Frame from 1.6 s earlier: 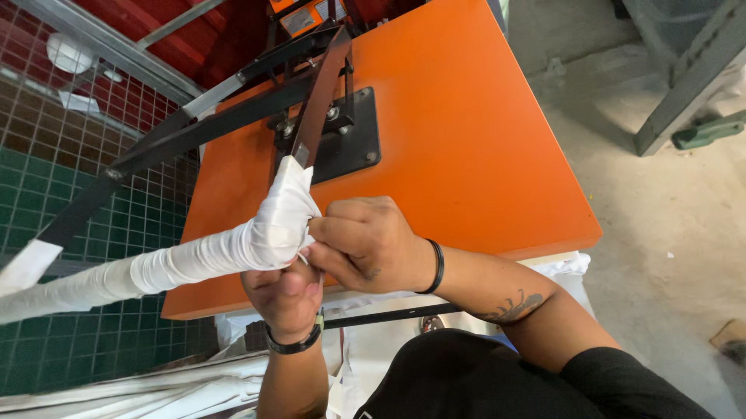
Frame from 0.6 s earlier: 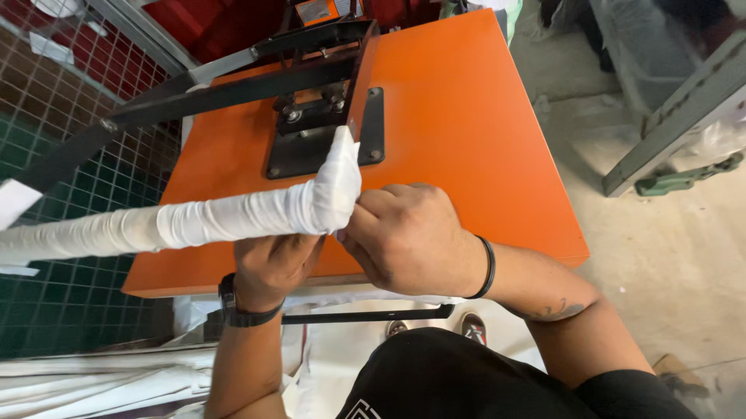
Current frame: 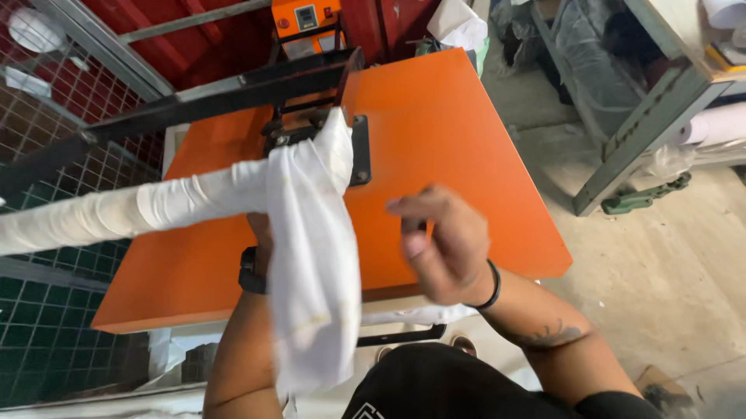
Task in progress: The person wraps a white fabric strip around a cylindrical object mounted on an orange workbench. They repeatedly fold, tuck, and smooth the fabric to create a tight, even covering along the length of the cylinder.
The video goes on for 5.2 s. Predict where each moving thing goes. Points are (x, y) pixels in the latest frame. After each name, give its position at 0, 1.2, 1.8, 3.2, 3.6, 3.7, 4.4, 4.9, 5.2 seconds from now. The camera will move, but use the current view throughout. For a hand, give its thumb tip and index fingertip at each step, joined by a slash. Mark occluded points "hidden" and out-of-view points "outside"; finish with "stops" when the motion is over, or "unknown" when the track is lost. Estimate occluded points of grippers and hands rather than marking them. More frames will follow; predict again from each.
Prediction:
white fabric strip: (310, 209) (324, 143) (315, 151) (300, 157) (255, 151) (238, 154) (244, 143) (276, 131) (288, 129)
left hand: (327, 194)/(326, 187) (373, 166)/(370, 150) (371, 164)/(364, 151) (341, 197)/(327, 194) (382, 180)/(341, 179) (377, 176)/(341, 183) (338, 165)/(308, 162) (334, 174)/(310, 153) (338, 164)/(330, 150)
right hand: (408, 230)/(400, 208) (398, 21)/(391, 32) (384, 183)/(394, 173) (293, 138)/(289, 116) (299, 202)/(281, 197) (288, 203)/(279, 190) (348, 177)/(329, 171) (343, 151)/(310, 157) (356, 164)/(326, 150)

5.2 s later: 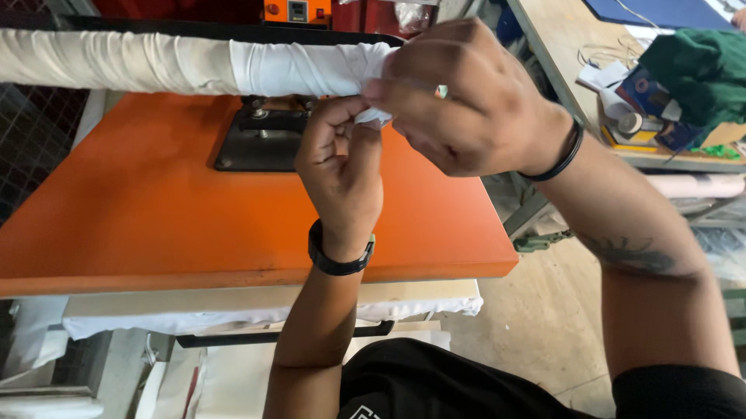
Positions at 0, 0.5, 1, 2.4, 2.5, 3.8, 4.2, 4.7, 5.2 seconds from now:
white fabric strip: (344, 72) (372, 84) (375, 90) (391, 105) (392, 107) (352, 96) (347, 100) (360, 90) (361, 79)
left hand: (371, 122)/(369, 106) (353, 135)/(367, 120) (340, 136)/(351, 124) (375, 132)/(381, 127) (372, 133)/(379, 126) outside (343, 78)/(328, 82) (400, 38)/(373, 35) (344, 140)/(297, 89)
right hand: (403, 118)/(391, 94) (362, 147)/(407, 111) (376, 145)/(412, 119) (408, 114)/(420, 50) (423, 109)/(430, 58) (381, 118)/(404, 60) (430, 117)/(416, 99) (410, 139)/(384, 133) (415, 128)/(398, 108)

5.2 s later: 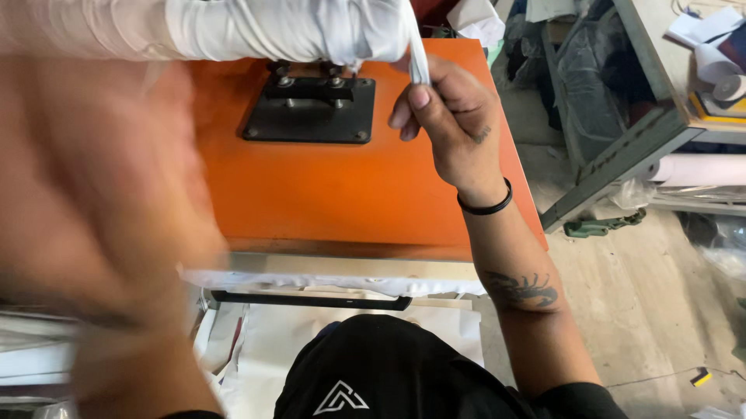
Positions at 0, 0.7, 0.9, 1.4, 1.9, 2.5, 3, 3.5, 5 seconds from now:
white fabric strip: (356, 30) (352, 54) (350, 53) (363, 51) (387, 65) (397, 60) (385, 72) (382, 67) (353, 10)
cloth-wrapped heat press lever handle: (157, 28) (157, 28) (157, 28) (157, 28) (157, 28) (157, 28) (157, 28) (157, 28) (147, 11)
left hand: (237, 98)/(168, 29) (388, 121)/(400, 123) (389, 116)/(402, 107) (433, 109)/(428, 86) (398, 124)/(401, 111) (382, 107)/(396, 107) (398, 111)/(400, 84) (374, 83)/(378, 67) outside
right hand: (419, 89)/(402, 65) (400, 113)/(403, 104) (393, 113)/(395, 104) (355, 99)/(415, 89) (438, 91)/(440, 92) (435, 98)/(441, 80) (414, 97)/(412, 93) (389, 123)/(381, 100) (400, 152)/(414, 176)

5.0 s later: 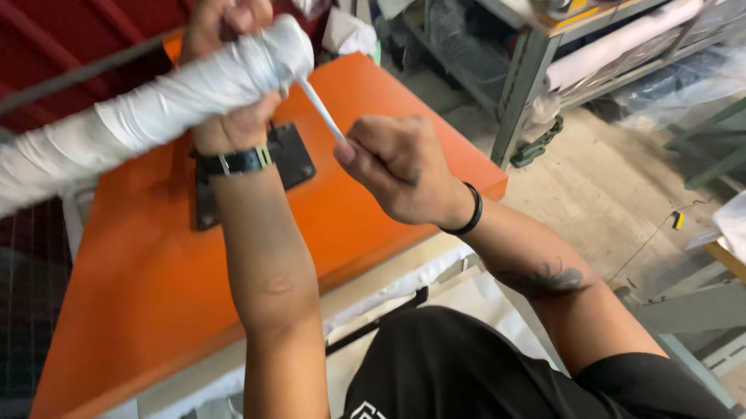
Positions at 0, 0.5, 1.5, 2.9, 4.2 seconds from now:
white fabric strip: (259, 64) (260, 21) (336, 179) (368, 237) (415, 252)
cloth-wrapped heat press lever handle: (99, 134) (62, 81) (171, 229) (201, 285) (248, 349)
left hand: outside/(229, 12) outside (298, 113)/(301, 104) (374, 250)/(355, 236) (413, 260)/(410, 256)
right hand: (352, 152)/(373, 166) outside/(317, 17) (360, 155)/(374, 154) (381, 218)/(358, 222) (423, 250)/(423, 242)

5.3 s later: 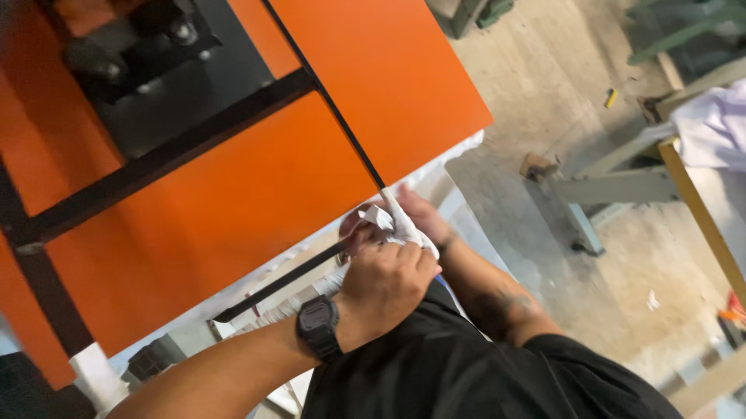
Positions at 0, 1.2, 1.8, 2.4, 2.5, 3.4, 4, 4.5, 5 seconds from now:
white fabric strip: (396, 230) (399, 227) (408, 232) (371, 251) (396, 236) (399, 234) (395, 238) (406, 241) (392, 233)
cloth-wrapped heat press lever handle: (286, 312) (295, 291) (297, 297) (299, 290) (298, 290) (288, 301) (283, 305) (287, 308) (273, 309)
left hand: (430, 267)/(419, 263) (422, 277)/(424, 267) (399, 228)/(391, 223) (425, 227)/(407, 218) (430, 210)/(413, 207) (395, 231)/(394, 224) (397, 221)/(391, 219) (400, 245)/(390, 238) (382, 231)/(372, 220)
right hand: (408, 182)/(353, 211) (416, 226)/(417, 223) (437, 217)/(422, 202) (439, 213)/(440, 217) (435, 217)/(436, 225) (409, 222)/(414, 222) (411, 236)/(411, 228) (416, 244)/(411, 235) (429, 246)/(430, 240)

